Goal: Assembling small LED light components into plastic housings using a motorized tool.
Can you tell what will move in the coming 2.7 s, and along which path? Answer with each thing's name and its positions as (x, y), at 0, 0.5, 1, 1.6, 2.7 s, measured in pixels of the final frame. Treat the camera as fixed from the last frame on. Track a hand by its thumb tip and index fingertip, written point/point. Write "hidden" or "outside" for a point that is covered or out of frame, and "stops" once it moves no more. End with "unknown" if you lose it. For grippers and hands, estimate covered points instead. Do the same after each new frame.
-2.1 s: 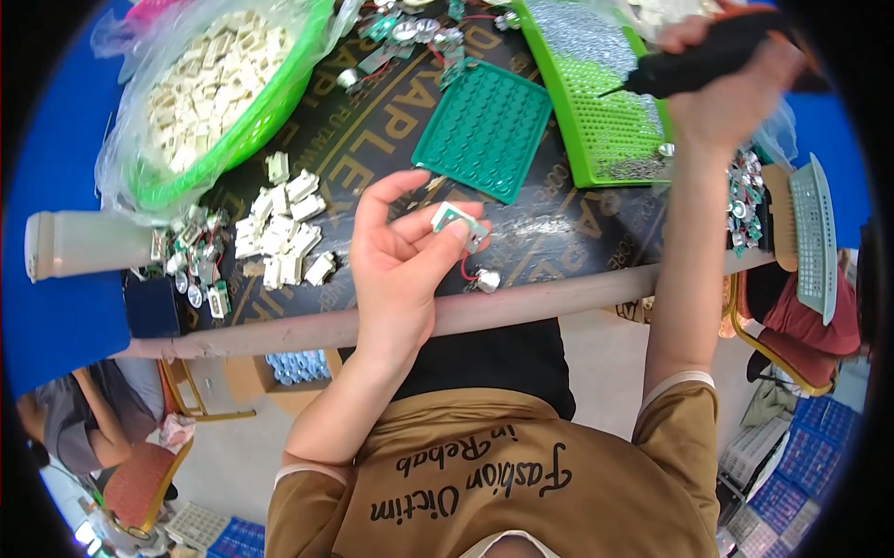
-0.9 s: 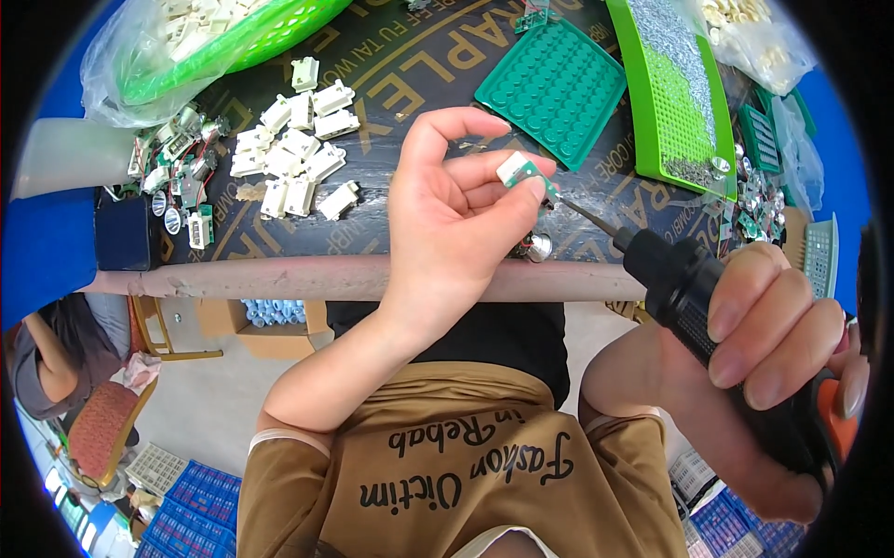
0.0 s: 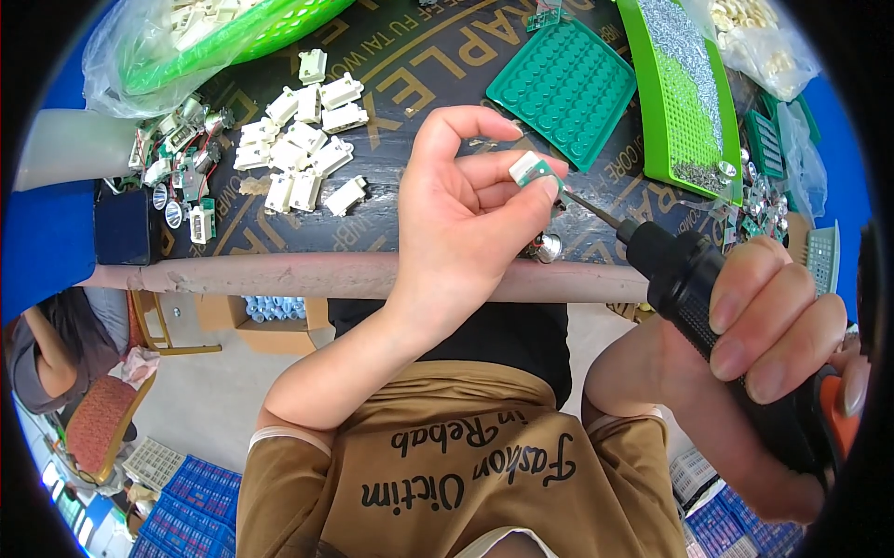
black and orange electric screwdriver: (740, 335) (734, 329) (725, 333) (831, 182) hidden
left hand: (546, 186)/(508, 129) (543, 182)/(516, 127) (548, 186)/(552, 146) (564, 203)/(574, 155) (556, 198)/(572, 158)
right hand: outside/(835, 417) outside/(836, 419) outside/(812, 413) unknown

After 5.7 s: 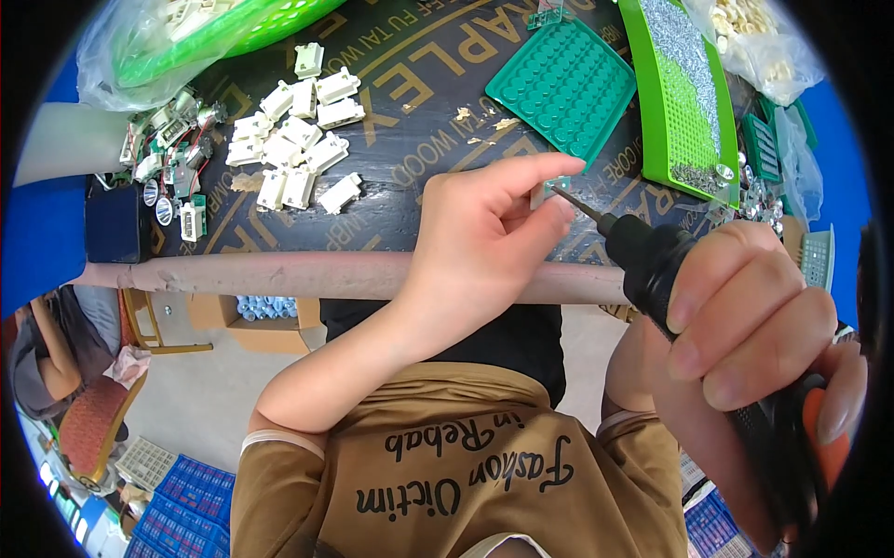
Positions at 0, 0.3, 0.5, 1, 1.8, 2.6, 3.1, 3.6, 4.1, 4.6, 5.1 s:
black and orange electric screwdriver: hidden hidden (724, 329) (807, 266) (808, 227) stops
white housing with LED circuit board: (553, 188) (547, 189) (544, 193) (551, 160) (561, 250) (563, 249) (568, 247) (112, 166) hidden hidden hidden
left hand: (543, 209)/(566, 169) (539, 206)/(568, 171) (537, 205)/(568, 173) (561, 178)/(565, 121) (536, 260)/(552, 200) (537, 259)/(549, 199) (538, 257)/(555, 201) (114, 183)/(97, 165) (113, 126)/(101, 118) (116, 115)/(103, 102) (115, 123)/(108, 101)

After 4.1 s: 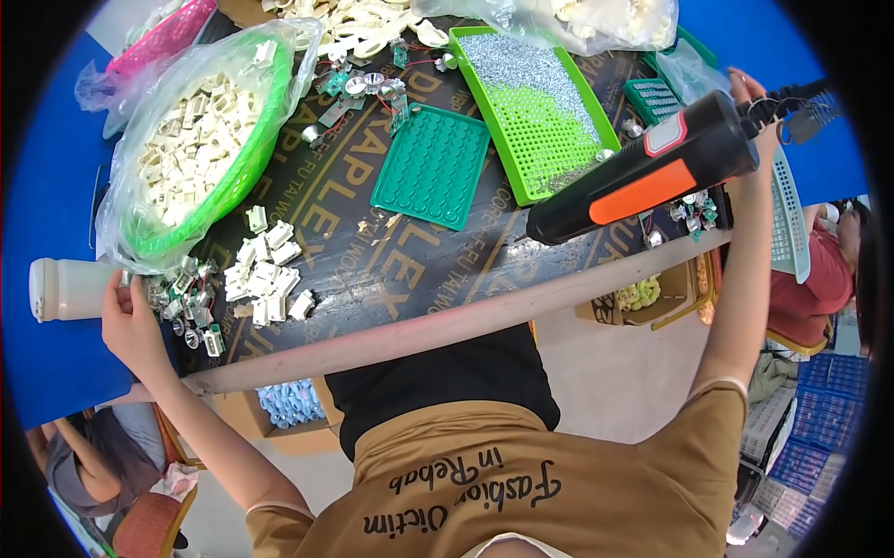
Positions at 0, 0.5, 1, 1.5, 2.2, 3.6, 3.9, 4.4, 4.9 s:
green circuit board with wired LED: hidden hidden hidden (390, 99) (391, 218) (427, 351) (435, 330) (456, 274) (447, 268)
white plastic housing: hidden hidden hidden hidden hidden hidden hidden (317, 238) (415, 278)
left hand: (133, 279)/(121, 273) (131, 269)/(116, 259) (137, 279)/(125, 262) (396, 143)/(392, 122) (382, 205)/(400, 185) (415, 364)/(430, 257) (349, 294)/(339, 262) (313, 251)/(303, 234) (425, 295)/(421, 257)

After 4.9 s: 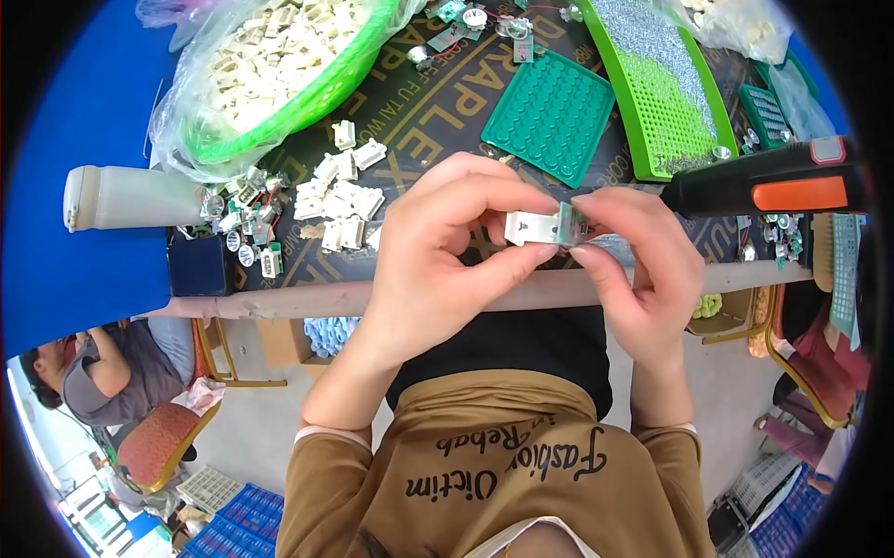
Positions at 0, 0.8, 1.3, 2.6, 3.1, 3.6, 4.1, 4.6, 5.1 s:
black and orange electric screwdriver: (775, 180) (775, 180) (775, 180) (799, 242) (778, 72) (743, 48) (752, 49) (766, 282) (727, 293)
green circuit board with wired LED: (568, 225) (568, 221) (573, 207) (559, 199) (554, 202) (560, 208) (560, 209) (573, 206) (578, 208)
white plastic housing: (532, 227) (545, 210) (552, 191) (547, 183) (544, 188) (551, 194) (551, 195) (565, 198) (568, 201)
left hand: (537, 249)/(546, 206) (536, 237)/(534, 160) (567, 231)/(559, 152) (559, 194)/(569, 173) (557, 205)/(566, 180) (564, 210)/(571, 184) (565, 210)/(570, 185) (578, 217)/(583, 188) (581, 221)/(586, 189)
right hand: (581, 247)/(590, 199) (580, 249)/(593, 200) (576, 239)/(600, 195) (791, 323)/(790, 171) unknown

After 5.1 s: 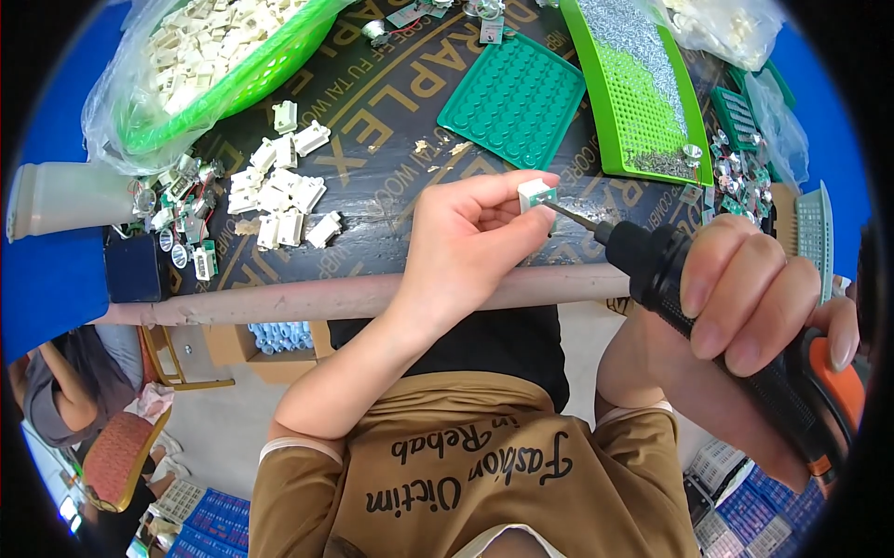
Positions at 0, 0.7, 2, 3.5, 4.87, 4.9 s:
black and orange electric screwdriver: (733, 318) (720, 330) (757, 62) (724, 300) (689, 290) (688, 289)
green circuit board with wired LED: (542, 201) (537, 199) (533, 202) (531, 196) (516, 196) (516, 196)
white plastic housing: (531, 193) (527, 194) (516, 189) (509, 189) (497, 193) (497, 193)
left hand: (545, 215)/(551, 180) (540, 214)/(546, 179) (537, 197)/(538, 177) (529, 184)/(544, 169) (520, 190)/(536, 172) (520, 191)/(536, 173)
right hand: (751, 535)/(823, 362) (731, 529)/(809, 391) unknown

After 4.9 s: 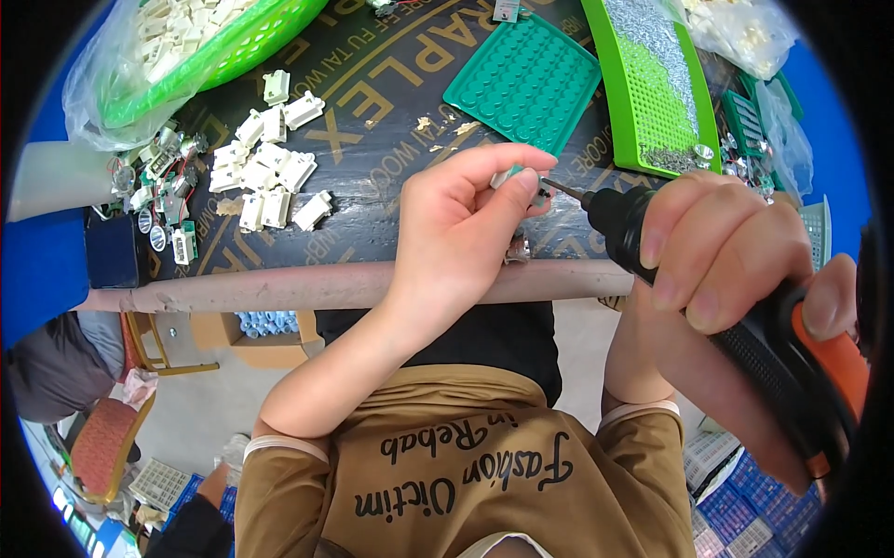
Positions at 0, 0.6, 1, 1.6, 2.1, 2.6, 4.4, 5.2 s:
black and orange electric screwdriver: (733, 307) (783, 283) (788, 254) (785, 240) (780, 222) (779, 251) (803, 164) (803, 164)
green circuit board with wired LED: (525, 183) (531, 169) (530, 195) (504, 198) (444, 184) (203, 202) hidden hidden
white plastic housing: (504, 179) (512, 155) (513, 187) (488, 186) (428, 179) (197, 201) hidden hidden
white plastic housing: hidden hidden hidden hidden hidden hidden (386, 85) (480, 192)
green circuit board with wired LED: (506, 10) (506, 10) (506, 10) (506, 10) (506, 10) (506, 10) outside (599, 214)
left hand: (530, 178)/(548, 160) (525, 156)/(543, 130) (547, 208)/(554, 169) (524, 211)/(522, 164) (462, 197)/(463, 152) (227, 190)/(208, 164) (360, 94)/(397, 78) (482, 214)/(490, 136)
right hand: outside/(822, 394) (805, 475)/(860, 269) (815, 360)/(805, 191) (810, 336)/(784, 177) (817, 274)/(770, 155) (795, 292)/(806, 240) outside (595, 218)/(613, 168)

